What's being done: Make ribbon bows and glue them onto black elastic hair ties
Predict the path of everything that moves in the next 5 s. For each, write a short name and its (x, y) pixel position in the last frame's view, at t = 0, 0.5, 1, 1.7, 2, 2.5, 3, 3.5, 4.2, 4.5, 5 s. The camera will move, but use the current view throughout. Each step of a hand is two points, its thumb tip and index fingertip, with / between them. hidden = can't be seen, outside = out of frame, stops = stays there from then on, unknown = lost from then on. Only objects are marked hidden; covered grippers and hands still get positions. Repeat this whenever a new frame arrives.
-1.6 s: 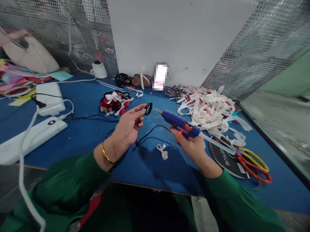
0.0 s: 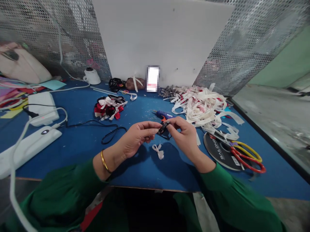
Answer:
black elastic hair tie: (163, 128) (155, 119) (154, 118) (152, 121) (152, 121) (154, 123) (154, 123) (154, 123) (159, 126) stops
small white ribbon bow: (158, 151) (158, 151) (156, 149) (159, 130) (158, 129) (159, 130) (160, 130) stops
left hand: (160, 130)/(161, 126) (157, 123)/(157, 123) (154, 121)/(154, 121) (161, 133)/(157, 123) (160, 133)/(156, 124) (161, 136)/(158, 126) (160, 135)/(158, 126) (161, 136)/(158, 127) (161, 132)/(163, 127) (161, 134)/(164, 127) (159, 135)/(164, 127)
right hand: (168, 124)/(164, 126) (164, 133)/(159, 130) (161, 145)/(159, 147) (162, 132)/(164, 134) (160, 129)/(163, 126) (159, 129)/(160, 131) (157, 134)/(159, 135) (159, 129)/(160, 132) (164, 126)/(166, 128) stops

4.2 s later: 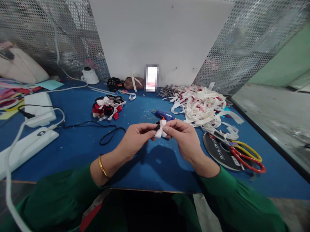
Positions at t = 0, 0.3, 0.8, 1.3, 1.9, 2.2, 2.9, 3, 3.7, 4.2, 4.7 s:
small white ribbon bow: (161, 130) (161, 129) (160, 129) (160, 128) (160, 129) (160, 129) (163, 131) (162, 130) (161, 134) (162, 135) (161, 137)
left hand: (160, 133)/(162, 127) (160, 134)/(163, 128) (158, 136)/(163, 128) (161, 132)/(161, 130) (156, 131)/(159, 129) (156, 132)/(158, 131) (158, 134)/(160, 133) (158, 134)/(159, 132) (156, 136)/(156, 136) (159, 137)/(157, 137) (158, 136)/(157, 138)
right hand: (163, 127)/(165, 128) (163, 126)/(164, 128) (162, 127)/(164, 129) (160, 128)/(163, 131) (160, 129)/(161, 133) (159, 129)/(162, 133) (159, 130)/(162, 131) (159, 130)/(162, 131) (157, 132)/(161, 135) (158, 131)/(162, 135) (159, 128)/(161, 136)

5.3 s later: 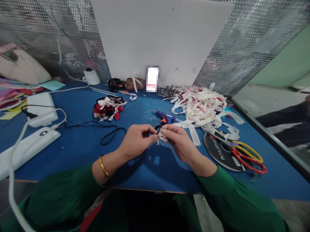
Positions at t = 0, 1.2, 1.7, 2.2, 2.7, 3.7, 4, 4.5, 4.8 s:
black elastic hair tie: (158, 129) (158, 131) (158, 130) (158, 131) (160, 130) (105, 93) hidden hidden hidden
small white ribbon bow: (161, 137) (162, 136) (161, 135) (162, 138) (164, 139) (108, 99) (107, 99) (105, 96) (105, 96)
left hand: (159, 136)/(157, 139) (160, 137)/(157, 140) (161, 136)/(157, 139) (161, 139)/(158, 142) (164, 139)/(160, 141) (108, 96)/(105, 102) (112, 96)/(108, 95) (155, 147)/(164, 124) (154, 148)/(161, 123)
right hand: (160, 130)/(161, 136) (162, 127)/(164, 134) (165, 124)/(163, 136) (164, 125)/(163, 134) (163, 128)/(164, 134) (161, 125)/(159, 134) (160, 126)/(158, 134) (154, 140)/(151, 137) (152, 142)/(150, 139)

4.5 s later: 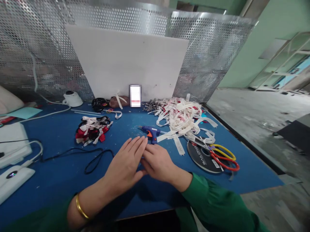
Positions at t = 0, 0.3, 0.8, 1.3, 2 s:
left hand: (143, 165)/(149, 142) (143, 166)/(146, 142) (144, 169)/(147, 150) (143, 170)/(146, 151) (144, 169)/(149, 156)
right hand: (141, 159)/(138, 156) (140, 161)/(138, 158) (168, 106)/(168, 106) (170, 108)/(168, 108) (185, 120)/(185, 121)

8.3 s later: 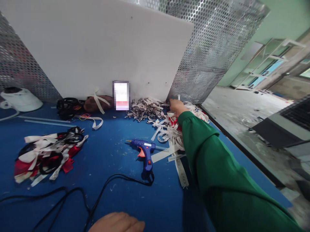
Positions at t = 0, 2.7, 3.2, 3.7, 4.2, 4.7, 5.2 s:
white ribbon bow with tails: hidden hidden hidden (153, 121) (160, 108) (139, 167) (131, 194)
right hand: (171, 106)/(170, 104) (136, 118)/(135, 119) (158, 105)/(156, 105) (161, 119)/(159, 118) (166, 110)/(164, 110) (146, 172)/(148, 161) (134, 193)/(139, 188)

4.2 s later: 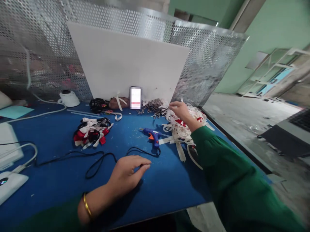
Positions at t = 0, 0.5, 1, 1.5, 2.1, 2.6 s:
white ribbon bow with tails: (166, 106) (153, 131) (148, 148) (147, 146) (150, 150) (145, 154)
left hand: (148, 164)/(152, 165) (152, 144)/(147, 133) (151, 146)/(148, 149) (149, 145)/(146, 149) (150, 147)/(149, 148) (148, 146)/(146, 148)
right hand: (170, 107)/(168, 107) (158, 132)/(158, 131) (150, 145)/(152, 147) (157, 138)/(155, 145) (149, 148)/(153, 149) (147, 152)/(153, 155)

